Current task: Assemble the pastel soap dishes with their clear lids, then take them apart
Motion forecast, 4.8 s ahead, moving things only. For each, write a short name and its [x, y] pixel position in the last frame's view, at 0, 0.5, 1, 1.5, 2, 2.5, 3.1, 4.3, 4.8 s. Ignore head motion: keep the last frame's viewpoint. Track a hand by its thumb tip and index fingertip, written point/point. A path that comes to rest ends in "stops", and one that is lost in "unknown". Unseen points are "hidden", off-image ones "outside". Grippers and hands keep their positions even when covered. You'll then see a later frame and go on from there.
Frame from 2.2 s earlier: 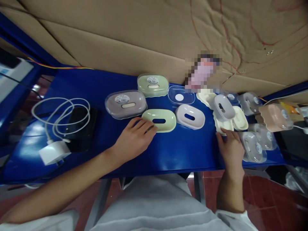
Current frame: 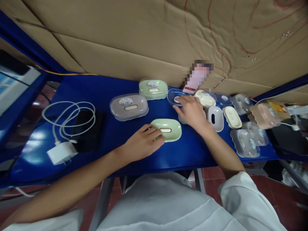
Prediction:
green slotted soap tray: [166, 130] [161, 126] [165, 125] [162, 128] [162, 127] [160, 121] [147, 106] stops
clear lid with sticker: [178, 98] [173, 112] [165, 124] [161, 125] [162, 124] [160, 119] [146, 104] stops
lilac slotted soap tray: [183, 118] [183, 118] [183, 118] [183, 118] [183, 118] [194, 116] [180, 118] [173, 120] [175, 123]
cream soap dish base: [205, 99] [205, 99] [205, 99] [205, 99] [205, 99] [205, 99] [205, 99] [205, 99] [175, 135]
lilac slotted soap tray: [216, 119] [216, 119] [216, 119] [216, 119] [216, 119] [216, 119] [215, 115] [223, 123] [223, 123]
left hand: [161, 140]/[160, 140] [165, 140]/[164, 125] [160, 139]/[165, 121] [159, 136]/[165, 117] [157, 136]/[163, 121] [153, 130]/[160, 116] [161, 136]/[169, 124] [161, 132]/[163, 129] [168, 134]/[169, 132]
right hand: [175, 106]/[175, 101] [189, 124]/[179, 122] [173, 140]/[174, 114] [168, 135]/[163, 121] [167, 138]/[163, 122] [171, 130]/[169, 115] [194, 113]/[193, 109] [194, 122]/[193, 126] [183, 133]/[177, 128]

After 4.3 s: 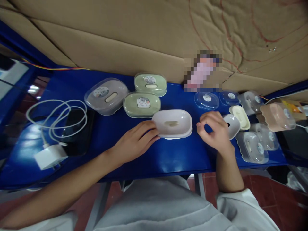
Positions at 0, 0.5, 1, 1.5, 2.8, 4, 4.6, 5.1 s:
lilac slotted soap tray: [172, 123] [175, 124] [177, 124] [173, 124] [171, 126] [140, 89] [137, 89] [137, 89]
clear lid with sticker: [207, 100] [207, 100] [207, 100] [201, 105] [171, 123] [139, 84] [136, 84] [136, 84]
lilac slotted soap tray: [231, 126] [231, 126] [231, 126] [231, 126] [231, 126] [217, 115] [193, 109] [172, 110]
cream soap dish base: [240, 117] [240, 117] [240, 117] [240, 117] [240, 117] [240, 117] [228, 112] [195, 124]
left hand: [158, 136]/[161, 133] [166, 137]/[168, 135] [168, 135]/[168, 133] [162, 135]/[163, 135] [164, 136]/[164, 129] [142, 103]/[129, 86] [161, 134]/[172, 127] [159, 133]/[173, 130]
right hand: [196, 125]/[195, 129] [183, 136]/[177, 130] [183, 138]/[176, 131] [192, 118]/[196, 104] [177, 138]/[174, 127] [202, 121]/[202, 109] [215, 114]/[220, 109] [194, 133]/[189, 129]

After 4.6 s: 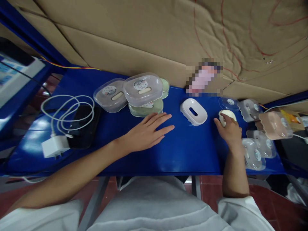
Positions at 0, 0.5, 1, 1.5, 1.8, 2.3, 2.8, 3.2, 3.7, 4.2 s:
lilac slotted soap tray: [194, 112] [173, 112] [177, 123] [178, 126] [177, 125] [178, 128] [178, 129] [177, 128] [178, 129] [176, 127]
cream soap dish base: [228, 117] [194, 126] [194, 137] [194, 137] [192, 139] [195, 140] [183, 139] hidden hidden hidden
clear lid with sticker: [229, 103] [229, 103] [229, 103] [218, 108] [203, 117] [203, 117] [203, 117] [203, 117] [203, 117] [200, 117]
left hand: [162, 134]/[173, 127] [160, 133]/[173, 130] [168, 140]/[173, 138] [163, 138]/[177, 135] [164, 137]/[168, 134] [167, 138]/[166, 135] [166, 138]/[170, 135] [166, 136]/[171, 133] stops
right hand: [214, 119]/[220, 114] [193, 135]/[189, 131] [203, 124]/[200, 120] [212, 112]/[215, 105] [197, 129]/[194, 121] [201, 131]/[202, 129] [190, 138]/[188, 124] [183, 146]/[179, 130] [182, 144]/[174, 134] [197, 125]/[202, 110]

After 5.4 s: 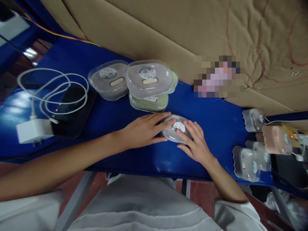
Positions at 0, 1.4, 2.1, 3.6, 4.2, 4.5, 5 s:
lilac slotted soap tray: [149, 80] [156, 76] [144, 70] [146, 72] [146, 68] [146, 62] [118, 59]
clear lid with sticker: [148, 74] [156, 69] [144, 62] [146, 64] [147, 60] [145, 52] [117, 48]
lilac slotted soap tray: [177, 130] [177, 126] [177, 126] [166, 125] [169, 125] [185, 109] [187, 110]
lilac slotted soap tray: [245, 164] [216, 133] [216, 125] [224, 139] [224, 139] [224, 139] [215, 117]
clear lid with sticker: [250, 164] [223, 134] [241, 131] [283, 183] stops
left hand: [166, 138]/[175, 121] [156, 86]/[148, 64] [141, 66]/[130, 50] [147, 78]/[145, 69] [151, 81]/[147, 72] [149, 78]/[145, 67] [126, 66]/[123, 61]
right hand: [178, 145]/[178, 133] [212, 134]/[217, 124] [224, 116]/[221, 107] [161, 146]/[159, 133] [170, 139]/[165, 127] [186, 127]/[181, 116] [209, 116]/[209, 111]

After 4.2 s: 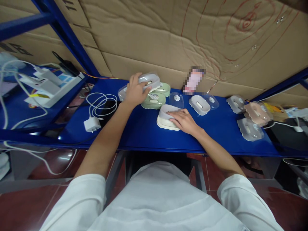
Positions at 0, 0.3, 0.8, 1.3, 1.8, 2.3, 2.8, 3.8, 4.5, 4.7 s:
green slotted soap tray: [154, 100] [154, 100] [154, 100] [154, 100] [154, 100] [154, 100] [163, 109] [178, 111] stops
clear lid with sticker: [154, 98] [154, 98] [154, 98] [154, 98] [154, 98] [165, 102] hidden hidden [168, 102] [168, 102]
lilac slotted soap tray: [148, 81] [148, 77] [133, 80] [135, 84] [142, 82] stops
clear lid with sticker: [148, 78] [147, 73] [132, 75] [133, 79] [140, 78] [140, 80] hidden hidden hidden hidden
lilac slotted soap tray: [169, 116] [178, 101] [180, 103] [180, 103] [192, 104] [198, 107] stops
lilac slotted soap tray: [199, 105] [199, 105] [199, 102] [209, 106] [212, 106] stops
left hand: [152, 87]/[148, 84] [151, 83]/[147, 81] [138, 81]/[134, 81] [138, 81]/[132, 81] [141, 81]/[137, 81] [140, 87]/[140, 84] [143, 87]/[142, 81] [146, 88]/[142, 82] [145, 89]/[142, 83] [142, 88]/[140, 82]
right hand: [170, 120]/[166, 114] [180, 110]/[175, 105] [197, 105]/[197, 103] [195, 106]/[193, 96] [187, 105]/[186, 100] [167, 108]/[165, 101] [159, 117]/[158, 112] [167, 88]/[163, 80] [172, 86]/[169, 86] [168, 94]/[166, 96]

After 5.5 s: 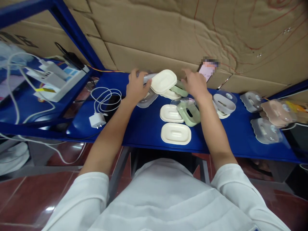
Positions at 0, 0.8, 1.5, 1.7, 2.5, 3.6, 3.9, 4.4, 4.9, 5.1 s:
green slotted soap tray: [189, 114] [189, 114] [189, 114] [189, 114] [189, 114] [189, 114] [189, 114] [190, 117] [188, 104] [183, 86]
clear lid with sticker: [180, 103] [180, 103] [180, 103] [180, 103] [180, 103] [180, 103] [180, 103] [186, 111] [187, 95] [182, 77]
lilac slotted soap tray: [149, 78] [153, 79] [152, 80] [153, 80] [157, 79] stops
cream soap dish base: [164, 81] [170, 90] [178, 91] [178, 91] [178, 91] [178, 91] [173, 90] stops
clear lid with sticker: hidden hidden [144, 75] [143, 75] [130, 78] stops
cream soap dish base: [176, 134] [176, 134] [176, 134] [176, 134] [176, 134] [171, 139] [151, 118] [153, 114] [157, 107] [158, 107]
lilac slotted soap tray: [147, 99] [147, 99] [147, 99] [147, 99] [149, 105] [165, 76] [183, 79] stops
clear lid with sticker: [147, 96] [147, 96] [147, 96] [145, 95] [144, 96] [141, 90] stops
green soap dish: [180, 89] [184, 90] [188, 90] stops
left hand: [153, 80]/[148, 75] [151, 77]/[149, 71] [145, 82]/[139, 74] [143, 80]/[141, 76] [148, 80]/[146, 85] [164, 148]/[168, 148] [150, 131]/[155, 128] [140, 125]/[153, 122] [148, 114]/[158, 114] [149, 114]/[158, 114]
right hand: [176, 80]/[176, 71] [167, 90]/[161, 77] [159, 99]/[151, 88] [155, 106]/[143, 96] [152, 99]/[146, 93] [169, 81]/[167, 81] [181, 93]/[176, 87] [189, 125]/[186, 109] [195, 108]/[195, 90] [190, 91]/[185, 74]

